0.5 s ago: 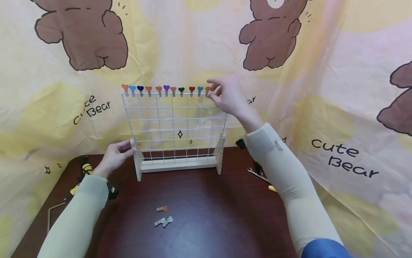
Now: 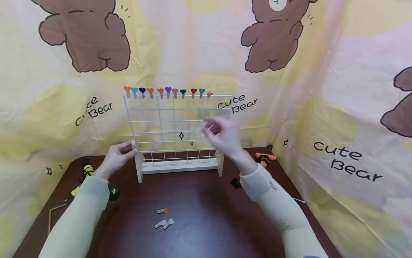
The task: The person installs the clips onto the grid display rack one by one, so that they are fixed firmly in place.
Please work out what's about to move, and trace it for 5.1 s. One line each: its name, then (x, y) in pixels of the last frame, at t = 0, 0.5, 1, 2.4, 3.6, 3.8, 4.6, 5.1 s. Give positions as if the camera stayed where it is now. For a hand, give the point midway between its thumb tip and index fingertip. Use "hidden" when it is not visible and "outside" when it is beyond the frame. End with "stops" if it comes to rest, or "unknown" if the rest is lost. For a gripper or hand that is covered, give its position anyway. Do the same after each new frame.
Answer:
pale blue heart wooden clip: (169, 224) (167, 224) (173, 214) (217, 92) stops
orange heart wooden clip: (163, 211) (163, 211) (163, 211) (163, 211) (166, 205) (181, 189) (228, 90) (223, 92)
right hand: (204, 127) (173, 219) (179, 213) (219, 89) (172, 205) (183, 189) (232, 88) (226, 86)

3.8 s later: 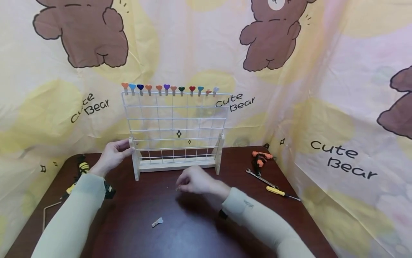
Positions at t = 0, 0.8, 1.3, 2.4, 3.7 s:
orange heart wooden clip: (179, 188) (227, 88) (222, 90) stops
pale blue heart wooden clip: (157, 222) (157, 222) (157, 222) (157, 222) (232, 88)
right hand: (181, 187) (231, 86) (224, 84) (162, 221) (235, 85)

